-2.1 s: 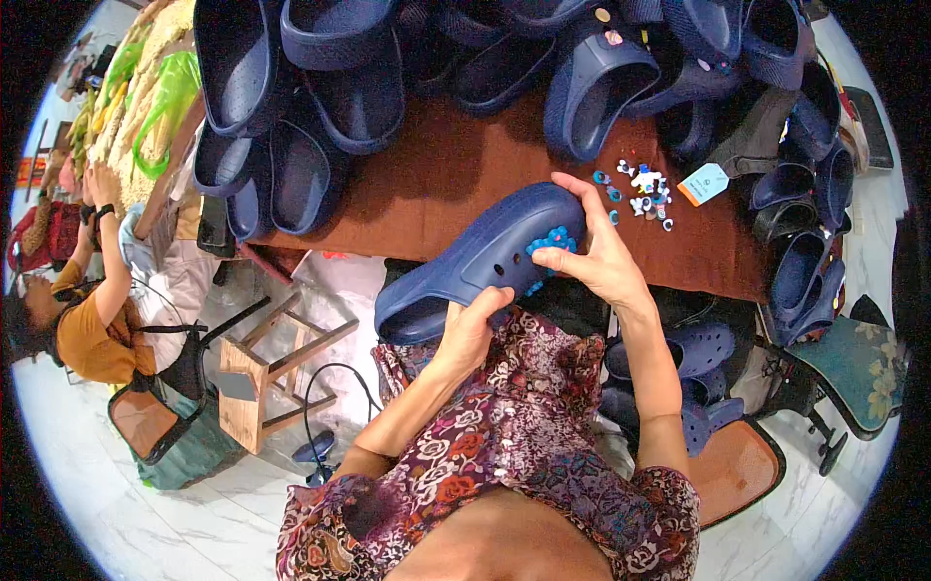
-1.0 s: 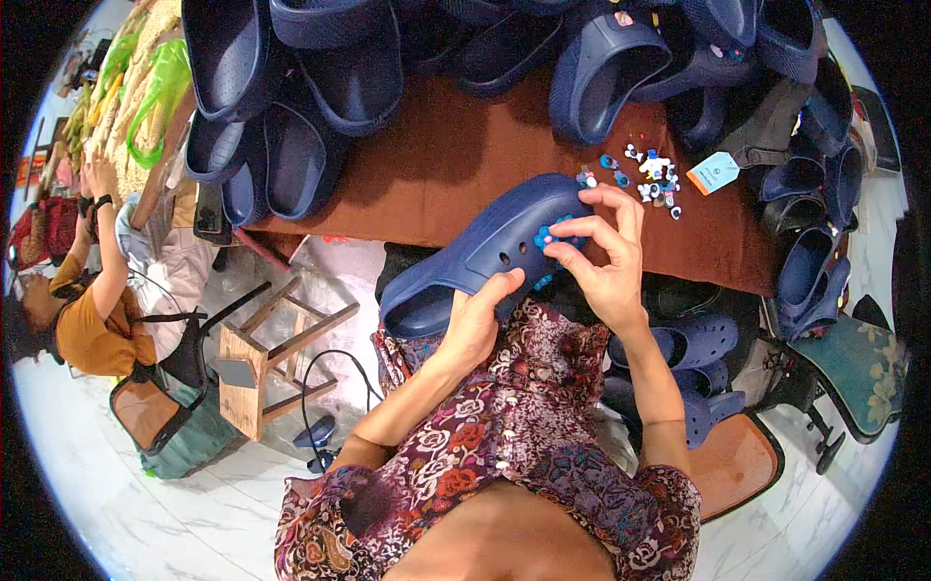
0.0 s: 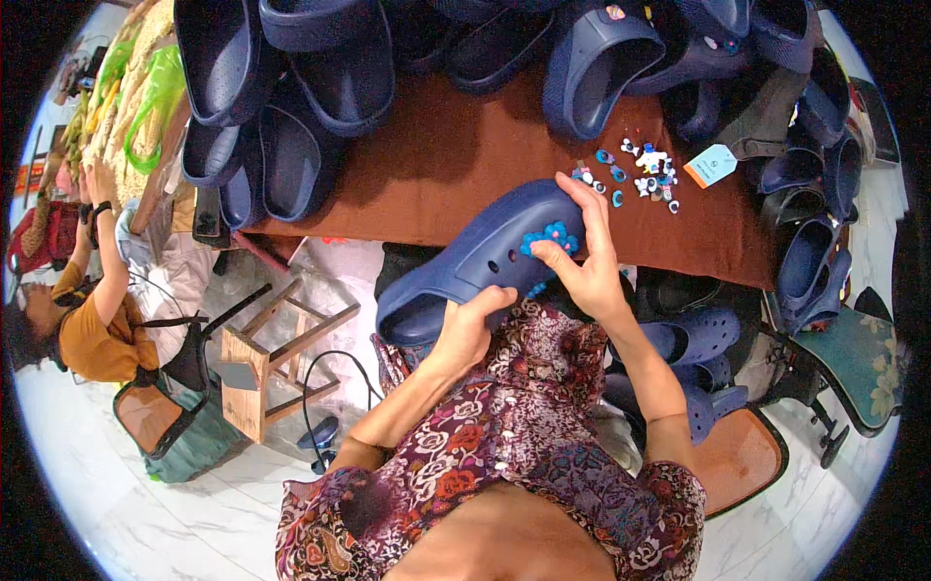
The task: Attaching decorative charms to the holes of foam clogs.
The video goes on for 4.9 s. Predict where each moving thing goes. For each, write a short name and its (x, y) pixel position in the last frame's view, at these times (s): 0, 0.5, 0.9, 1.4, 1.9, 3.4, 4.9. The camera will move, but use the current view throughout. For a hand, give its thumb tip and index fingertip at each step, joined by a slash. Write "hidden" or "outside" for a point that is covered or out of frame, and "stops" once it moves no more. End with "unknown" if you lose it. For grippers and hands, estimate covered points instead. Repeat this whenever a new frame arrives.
navy foam clog: (483, 261) (485, 267) (489, 271) (485, 271) (486, 265) (511, 230) (505, 226)
blue flower charm: (532, 243) (530, 244) (534, 245) (518, 242) (494, 237) (509, 196) (495, 199)
blue flower charm: hidden hidden hidden (573, 186) (573, 186) (540, 271) (533, 279)
left hand: (510, 291)/(510, 255) (506, 289)/(509, 255) (512, 289)/(514, 256) (494, 282)/(503, 261) (474, 272)/(484, 254) (528, 283)/(513, 239) (516, 264)/(506, 241)
right hand: (530, 251)/(562, 179) (539, 252)/(556, 184) (541, 249)/(552, 189) (521, 241)/(540, 190) (609, 191)/(604, 179) (548, 271)/(551, 258) (536, 279)/(544, 267)

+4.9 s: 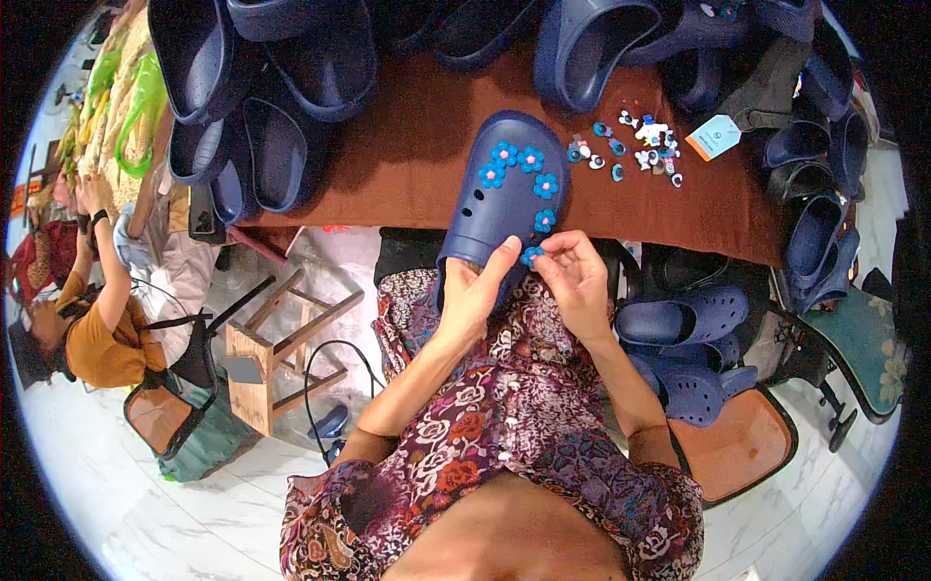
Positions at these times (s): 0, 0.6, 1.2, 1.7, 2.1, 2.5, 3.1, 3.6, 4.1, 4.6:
navy foam clog: (502, 203) (498, 204) (493, 203) (491, 203) (491, 198) (491, 198) (490, 199) (492, 201) (484, 204) (479, 207)
blue flower charm: (490, 176) (489, 177) (486, 171) (486, 161) (481, 156) (480, 156) (477, 154) (480, 157) (461, 174) (461, 186)
blue flower charm: (532, 257) (523, 252) (511, 248) (516, 239) (511, 235) (511, 237) (510, 237) (513, 240) (497, 253) (493, 262)
left hand: (514, 242)/(504, 219) (526, 258)/(511, 232) (516, 254)/(500, 227) (516, 242)/(500, 214) (501, 234)/(490, 209) (488, 228)/(486, 210) (484, 231)/(477, 207) (453, 218)/(471, 196) (430, 232)/(455, 209) (418, 233)/(448, 210)
right hand: (537, 258)/(545, 244) (536, 255)/(530, 243) (540, 255)/(534, 240) (584, 178)/(592, 146) (621, 174)/(653, 150) (607, 177)/(603, 160) (661, 181)/(657, 170) (638, 190)/(639, 181) (602, 195)/(614, 177) (596, 188)/(605, 177)

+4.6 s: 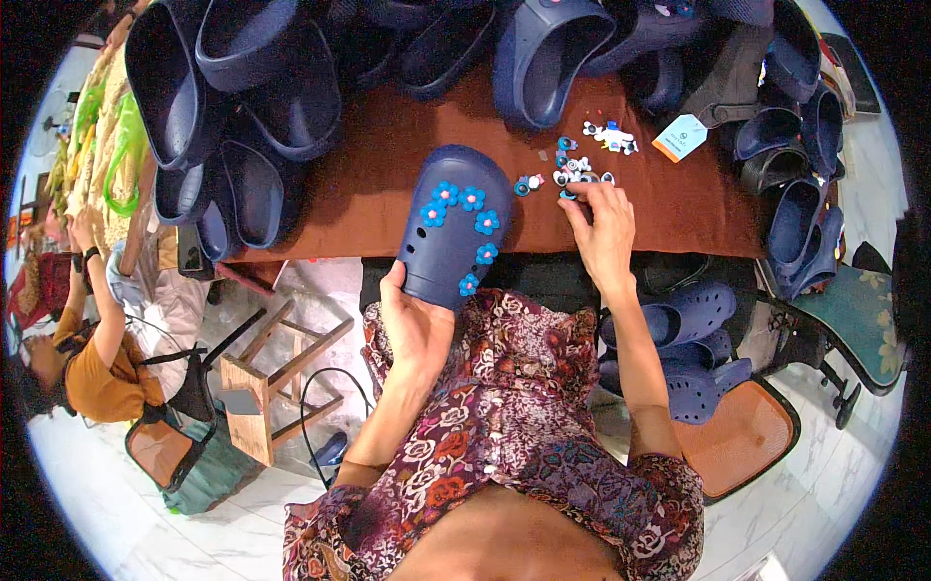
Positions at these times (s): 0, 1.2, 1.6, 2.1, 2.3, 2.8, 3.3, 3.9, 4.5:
navy foam clog: (451, 232) (461, 245) (467, 242) (459, 234) (457, 233) (455, 234) (456, 233) (461, 243) (462, 248)
blue flower charm: (432, 214) (505, 214) (512, 220) (450, 215) (445, 214) (440, 214) (441, 212) (476, 213) (525, 222)
blue flower charm: (468, 285) (502, 290) (490, 289) (477, 287) (474, 287) (472, 287) (471, 286) (490, 288) (481, 291)
teal oval charm: hidden (492, 240) (478, 251) (565, 204) stops
white swirl charm with pink bow: hidden hidden hidden hidden hidden hidden hidden (545, 215) (486, 259)
left hand: (394, 262)/(422, 237) (462, 263)/(475, 236) (467, 267)/(482, 244) (411, 261)/(433, 239) (407, 260)/(429, 238) (403, 259)/(424, 239) (403, 259)/(425, 239) (431, 260)/(450, 237) (479, 274)/(493, 251)
right hand: (566, 203)/(574, 190) (501, 244)/(499, 230) (489, 256)/(486, 241) (569, 208)/(571, 201) (573, 205)/(576, 198) (584, 175)/(584, 163) (579, 170)/(578, 157) (553, 215)/(552, 207) (499, 262)/(496, 247)

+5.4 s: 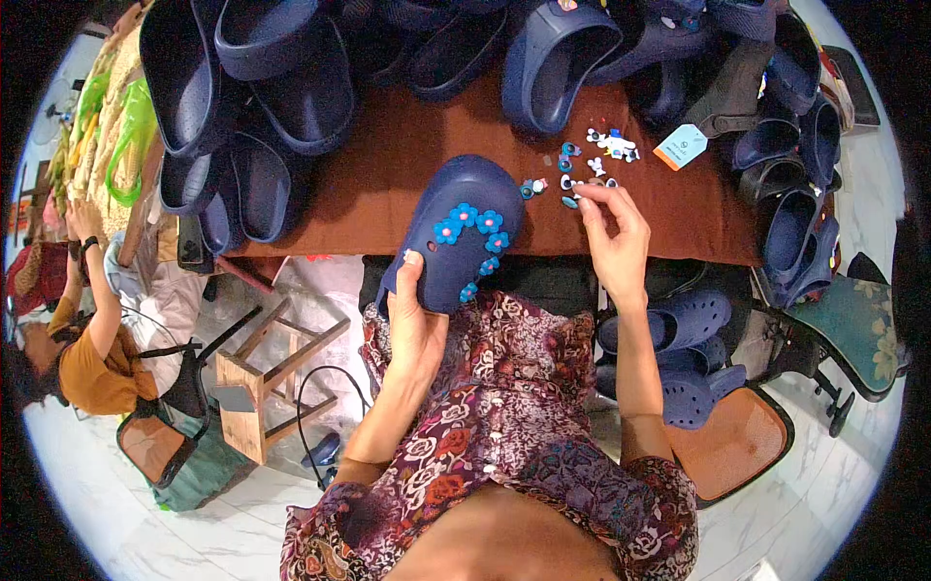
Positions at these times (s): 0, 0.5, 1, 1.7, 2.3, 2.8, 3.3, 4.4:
navy foam clog: (454, 237) (472, 248) (465, 255) (455, 268) (450, 266) (472, 259) (481, 251) (463, 230)
blue flower charm: (447, 231) (483, 233) (516, 234) hidden hidden (511, 220) (500, 207) (451, 201)
blue flower charm: (467, 292) (489, 300) (490, 303) (513, 297) (511, 294) (494, 298) (497, 286) hidden
white swirl charm with pink bow: (410, 256) (443, 255) (473, 248) (489, 258) (487, 250) (466, 232) (457, 228) (420, 233)
white and pink round charm: (538, 184) (541, 197) (544, 214) (509, 259) (505, 253) (489, 227) (477, 218) (434, 219)
left hand: (411, 253)/(424, 241) (442, 253)/(455, 243) (474, 265)/(483, 246) (501, 280)/(505, 262) (498, 276)/(500, 259) (473, 255)/(482, 237) (512, 286)/(490, 241) (488, 270)/(454, 243)
right hand: (583, 202)/(578, 189) (547, 189)/(551, 175) (557, 211)/(552, 200) (518, 256)/(516, 245) (509, 247)/(512, 237) (528, 212)/(525, 197) (533, 208)/(527, 192) (570, 213)/(574, 200)

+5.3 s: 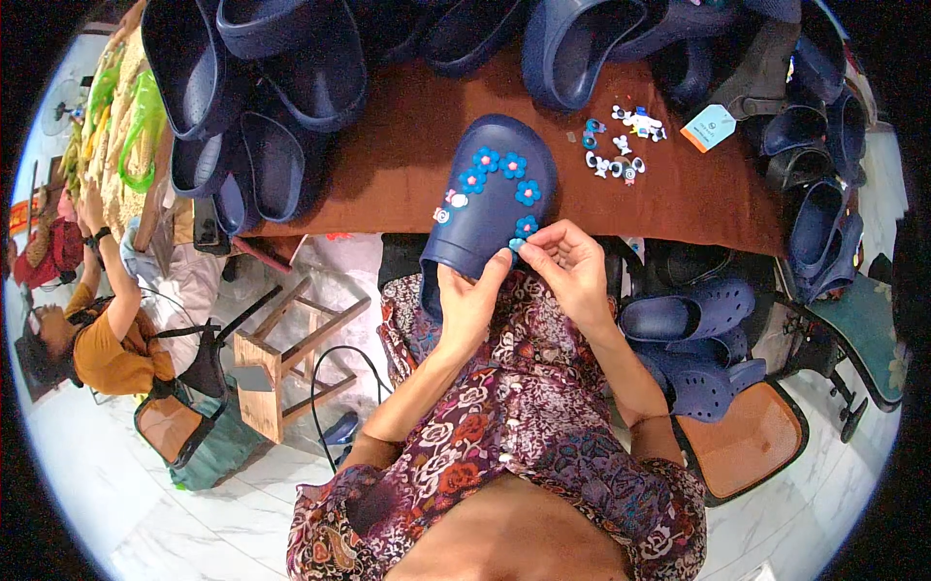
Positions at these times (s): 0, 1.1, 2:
navy foam clog: (487, 206) (486, 201) (506, 194)
left hand: (506, 251)/(480, 223) (492, 239)/(481, 213) (531, 241)/(502, 207)
right hand: (525, 249)/(528, 241) (533, 241)/(539, 234) (554, 255)/(564, 236)

